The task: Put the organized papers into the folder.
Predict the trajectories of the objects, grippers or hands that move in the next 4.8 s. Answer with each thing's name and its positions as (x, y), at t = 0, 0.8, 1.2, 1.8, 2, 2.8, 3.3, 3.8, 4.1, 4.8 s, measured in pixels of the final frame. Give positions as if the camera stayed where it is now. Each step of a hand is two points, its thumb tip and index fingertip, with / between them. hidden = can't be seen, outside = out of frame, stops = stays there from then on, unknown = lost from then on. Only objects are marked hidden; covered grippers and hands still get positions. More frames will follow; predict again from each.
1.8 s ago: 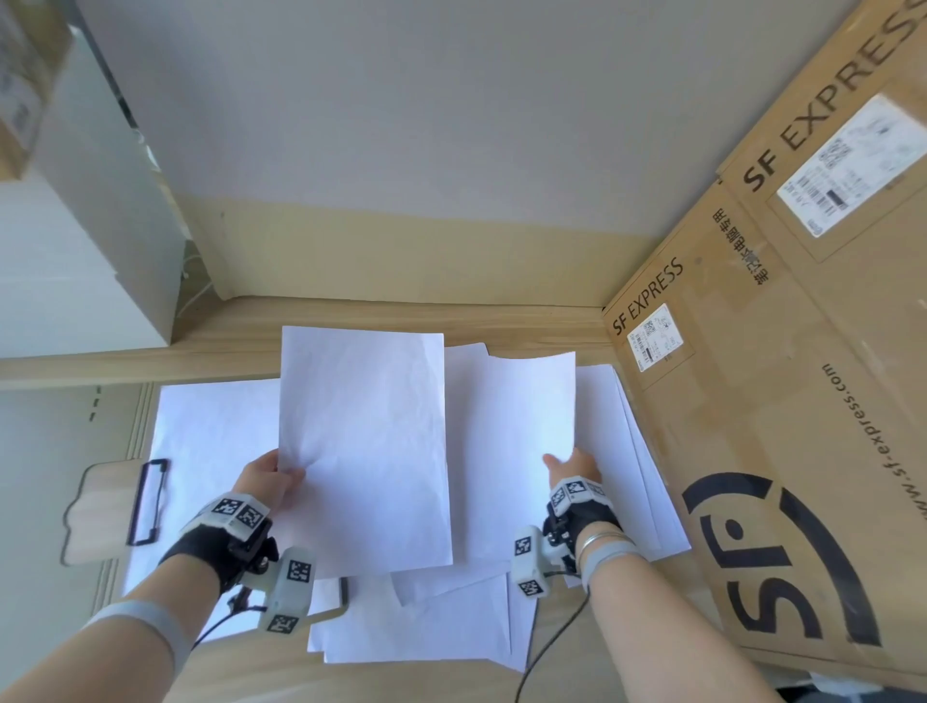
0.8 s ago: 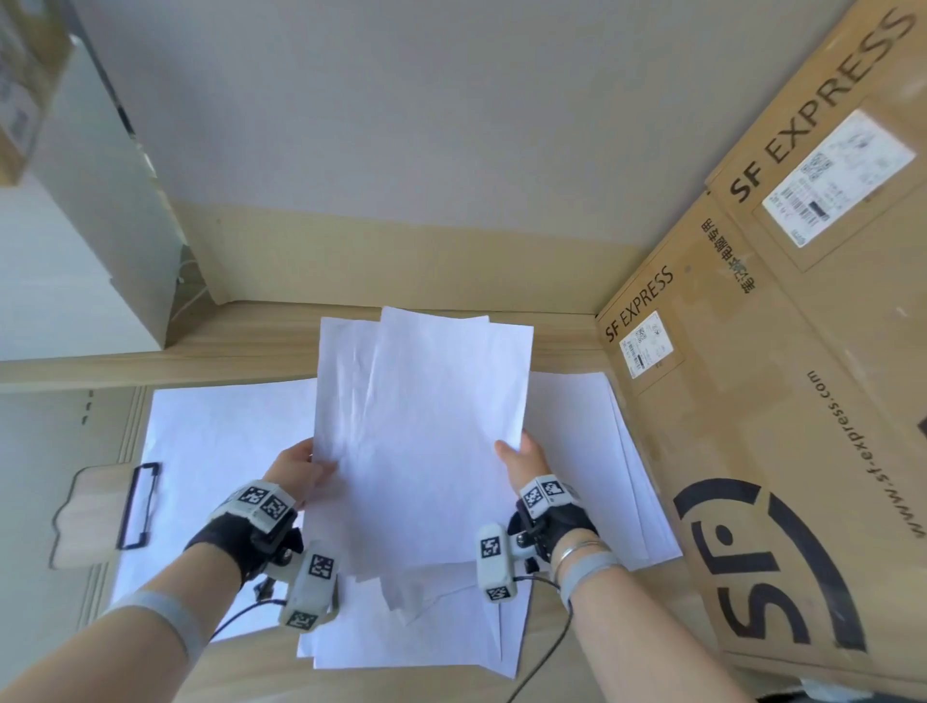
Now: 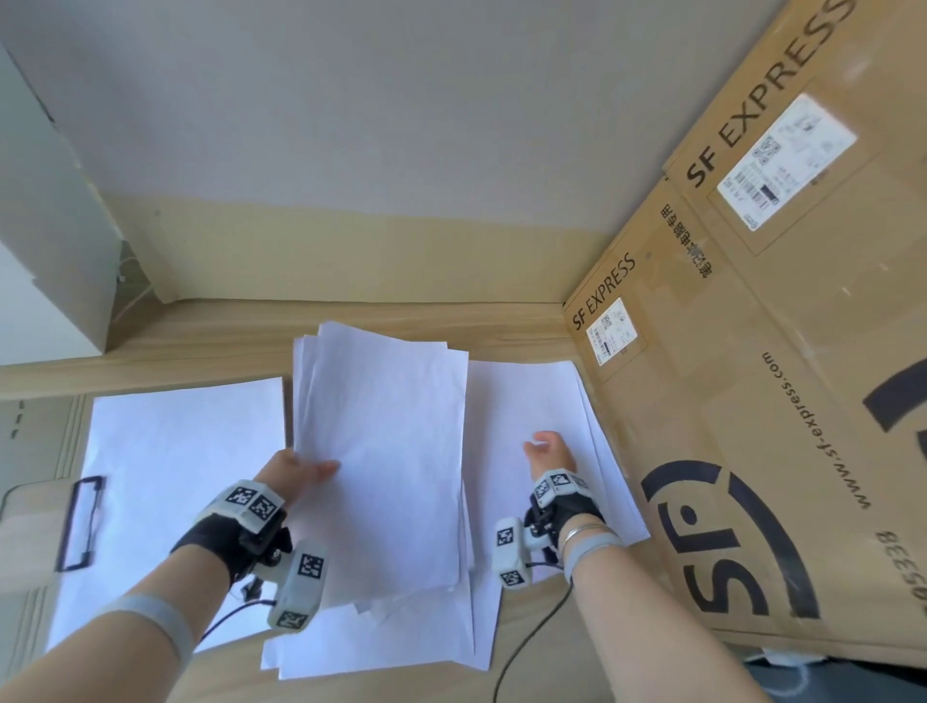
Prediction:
stack of white paper: (381, 464) (385, 454) (368, 454) (389, 437) (370, 444) (315, 443) (295, 442) (279, 441) (339, 435) (429, 314)
few white paper sheets: (536, 449) (566, 442) (557, 426) (412, 424) hidden hidden hidden hidden hidden hidden
few white paper sheets: hidden hidden hidden hidden hidden (428, 431) (444, 416) (492, 360) (399, 404) hidden
left hand: (337, 469)/(315, 475) (351, 454)/(333, 460) (331, 459)/(310, 464) (325, 458)/(312, 459) (304, 471)/(306, 471) (253, 485)/(248, 470) (234, 489)/(222, 478) (222, 490)/(212, 476) (255, 484)/(247, 470) (312, 387)/(314, 359)
right hand: (526, 444)/(533, 437) (581, 478)/(608, 473) (605, 452)/(602, 456) (490, 425)/(489, 421) (444, 442)/(445, 431) (442, 474)/(474, 446) (507, 441)/(507, 439) (545, 413)/(539, 410) (468, 427)/(460, 426) (471, 390)/(482, 370)

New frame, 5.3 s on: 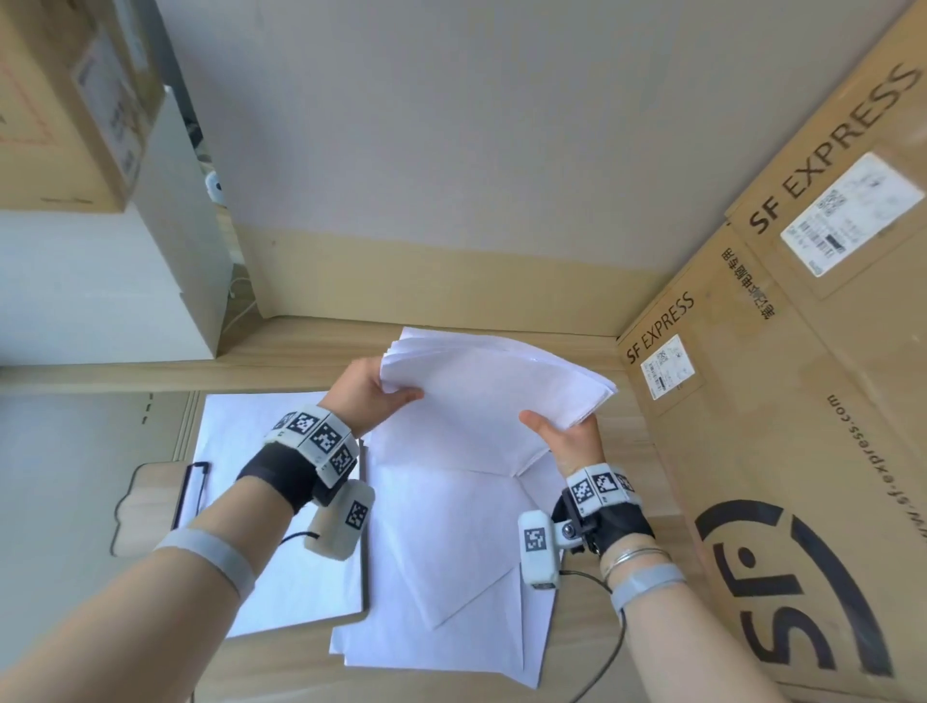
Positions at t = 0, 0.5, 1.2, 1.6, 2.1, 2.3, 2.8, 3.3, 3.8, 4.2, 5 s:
stack of white paper: (485, 399) (466, 405) (465, 402) (467, 398) (455, 385) (409, 391) (286, 478) (254, 485) (255, 492) (243, 495) (247, 498)
left hand: (418, 391)/(425, 374) (410, 413)/(417, 387) (404, 366)/(387, 284) (406, 414)/(412, 390) (401, 411)/(403, 407) (367, 419)/(366, 413) (204, 478)/(205, 483) (184, 478)/(179, 478) (195, 480)/(185, 472) (181, 484)/(205, 466) (198, 488)/(211, 463)
right hand: (522, 416)/(537, 401) (500, 430)/(517, 409) (495, 427)/(508, 411) (491, 436)/(507, 416) (489, 424)/(496, 426) (463, 416)/(466, 413) (359, 480)/(371, 478) (328, 498)/(348, 496) (335, 504)/(359, 504) (317, 502)/(360, 500) (316, 502)/(363, 497)

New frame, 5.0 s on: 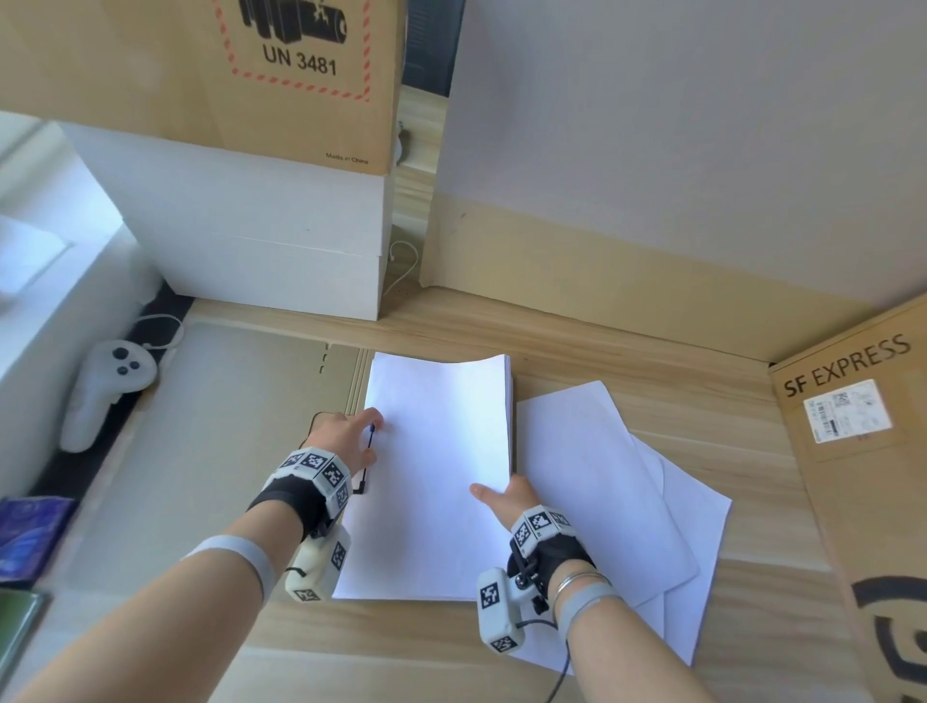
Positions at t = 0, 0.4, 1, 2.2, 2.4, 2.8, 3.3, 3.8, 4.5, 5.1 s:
stack of white paper: (430, 474) (441, 475) (497, 468) stops
white paper sheets: (597, 486) (597, 486) (597, 486) (704, 471) (706, 459) (695, 481) (609, 471) (576, 484) (525, 472) (534, 467)
white paper sheet: hidden hidden hidden hidden hidden (656, 621) (656, 621) (659, 508) (608, 489) hidden
loose white paper sheets: (674, 558) (674, 558) (674, 558) (674, 558) (674, 558) (674, 558) (674, 558) (674, 558) (674, 558) (761, 598)
left hand: (368, 448)/(376, 425) (373, 449)/(369, 416) (476, 449)/(480, 435) (567, 490)/(563, 472) (583, 479)/(566, 462) (587, 473)/(556, 454) (541, 464)/(530, 462) (518, 471)/(495, 463) (505, 451)/(485, 448) (475, 453)/(460, 429)
right hand: (470, 483)/(503, 484) (481, 474)/(490, 479) (618, 502)/(659, 480) (754, 503)/(741, 500) (746, 500)/(736, 485) (743, 497)/(730, 491) (677, 519)/(694, 525) (689, 523)/(697, 507) (680, 488)/(665, 480) (618, 541)/(612, 488)

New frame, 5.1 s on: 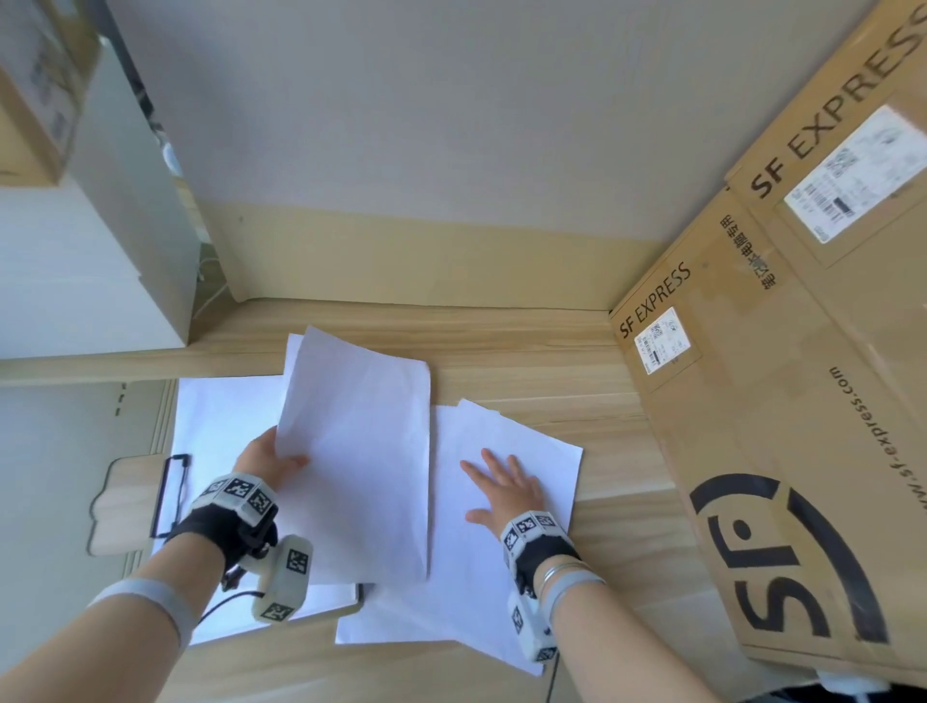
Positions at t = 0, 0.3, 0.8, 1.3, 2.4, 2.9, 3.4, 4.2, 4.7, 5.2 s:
stack of white paper: (229, 464) (229, 464) (229, 464) (229, 464) (229, 464) (229, 464) (229, 464) (229, 464) (229, 464) (261, 490)
white paper sheets: (356, 461) (369, 473) (371, 466) (366, 473) (363, 472) (363, 471) (418, 451) (481, 363) (467, 380) (488, 398)
loose white paper sheets: (485, 536) (525, 500) (531, 497) (491, 527) (478, 533) (526, 441) (434, 441) hidden hidden hidden
left hand: (302, 462)/(289, 440) (320, 467)/(302, 448) (322, 466)/(306, 447) (314, 474)/(300, 454) (314, 474)/(300, 453) (312, 474)/(295, 455) (331, 464)/(334, 444) (420, 386)/(416, 358) (405, 395)/(398, 398) (301, 489)/(295, 438)
right hand: (471, 512)/(462, 462) (532, 483)/(544, 429) (576, 478)/(609, 440) (509, 494)/(553, 467) (492, 500)/(517, 476) (577, 428)/(577, 431) (482, 428)/(501, 432) (526, 372)/(544, 350) (495, 410)/(504, 395) (525, 415)/(534, 426)

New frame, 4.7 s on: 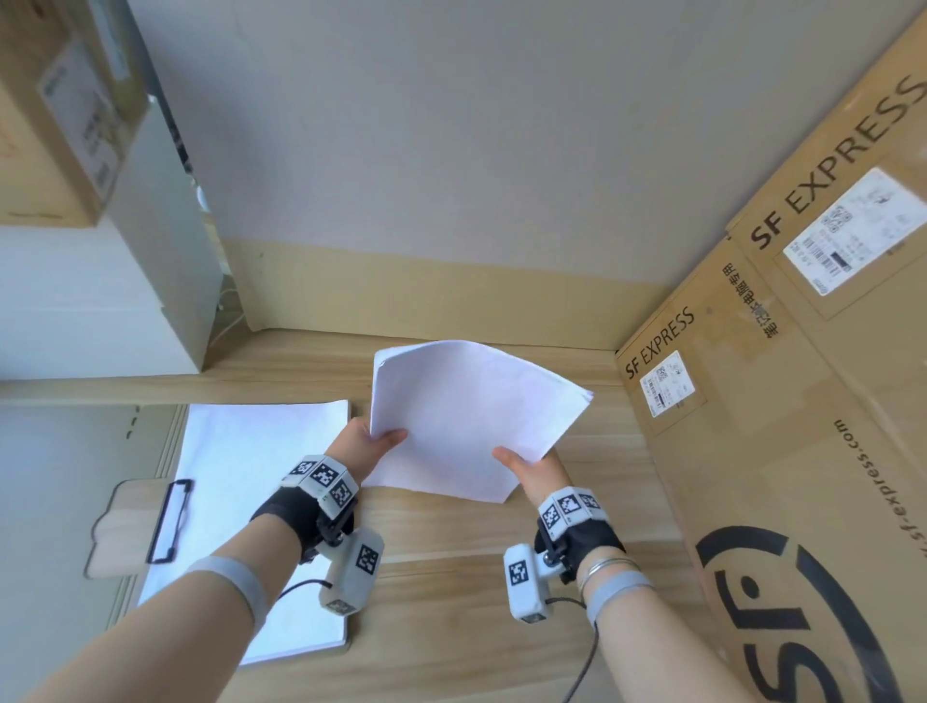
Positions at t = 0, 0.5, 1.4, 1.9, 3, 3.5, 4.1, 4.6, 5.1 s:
tan clip folder: (145, 522) (139, 526) (257, 521) stops
stack of white paper: (253, 507) (256, 520) (340, 529) hidden hidden hidden hidden hidden hidden
white paper sheets: (466, 417) (488, 435) (435, 498) (396, 515) stops
left hand: (404, 430)/(398, 432) (298, 520)/(296, 467) (335, 481)/(346, 478) (319, 489)/(307, 506) (312, 497)/(326, 491) (316, 502)/(326, 485) (328, 504)/(308, 476) (327, 503)/(314, 476) (336, 503)/(310, 480)
right hand: (493, 449)/(503, 434) (524, 454)/(534, 466) (477, 495)/(505, 498) (445, 505)/(480, 497) (440, 504)/(477, 496) (438, 502)/(473, 491) (436, 508)/(471, 496) (455, 500)/(455, 492) (323, 560)/(338, 523)

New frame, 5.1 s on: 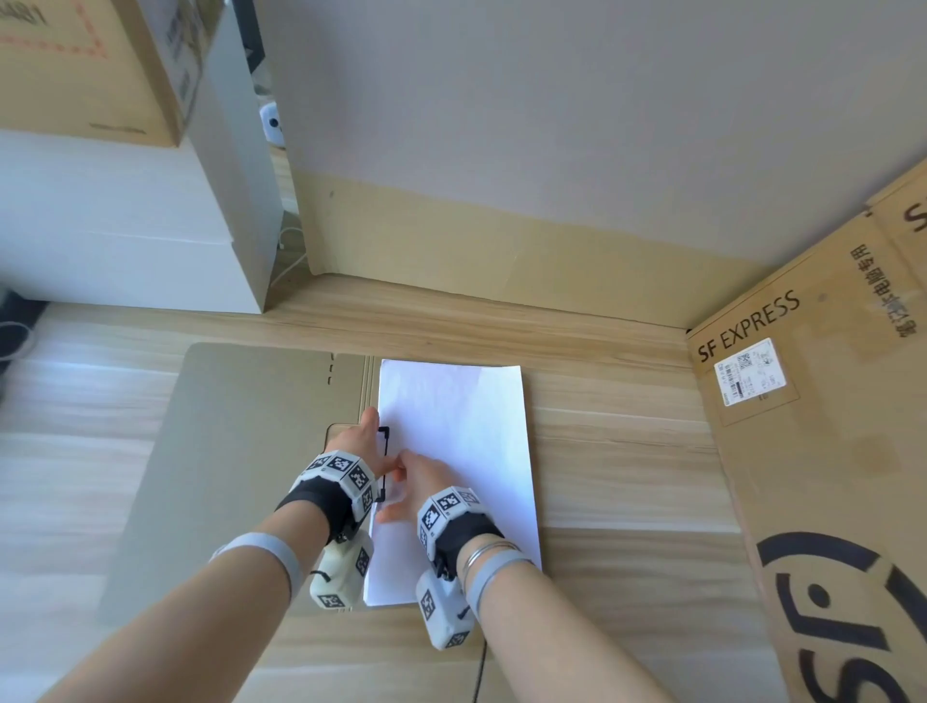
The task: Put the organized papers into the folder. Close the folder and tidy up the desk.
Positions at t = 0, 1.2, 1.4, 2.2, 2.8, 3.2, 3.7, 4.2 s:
tan clip folder: (311, 467) (347, 478) (348, 477) (409, 484) (461, 462) (452, 468) (457, 461) (469, 367)
left hand: (396, 461)/(372, 435) (217, 483)/(180, 457) (210, 481)/(154, 450) (451, 424)/(450, 429) (483, 493)/(525, 481) (410, 447)/(399, 402) (406, 441)/(389, 417) (402, 368)/(385, 317)
right hand: (382, 514)/(396, 479) (490, 481)/(500, 445) (488, 486)/(514, 441) (499, 491)/(502, 458) (544, 493)/(534, 492) (485, 481)/(541, 447) (500, 450)/(551, 442) (522, 389)/(578, 362)

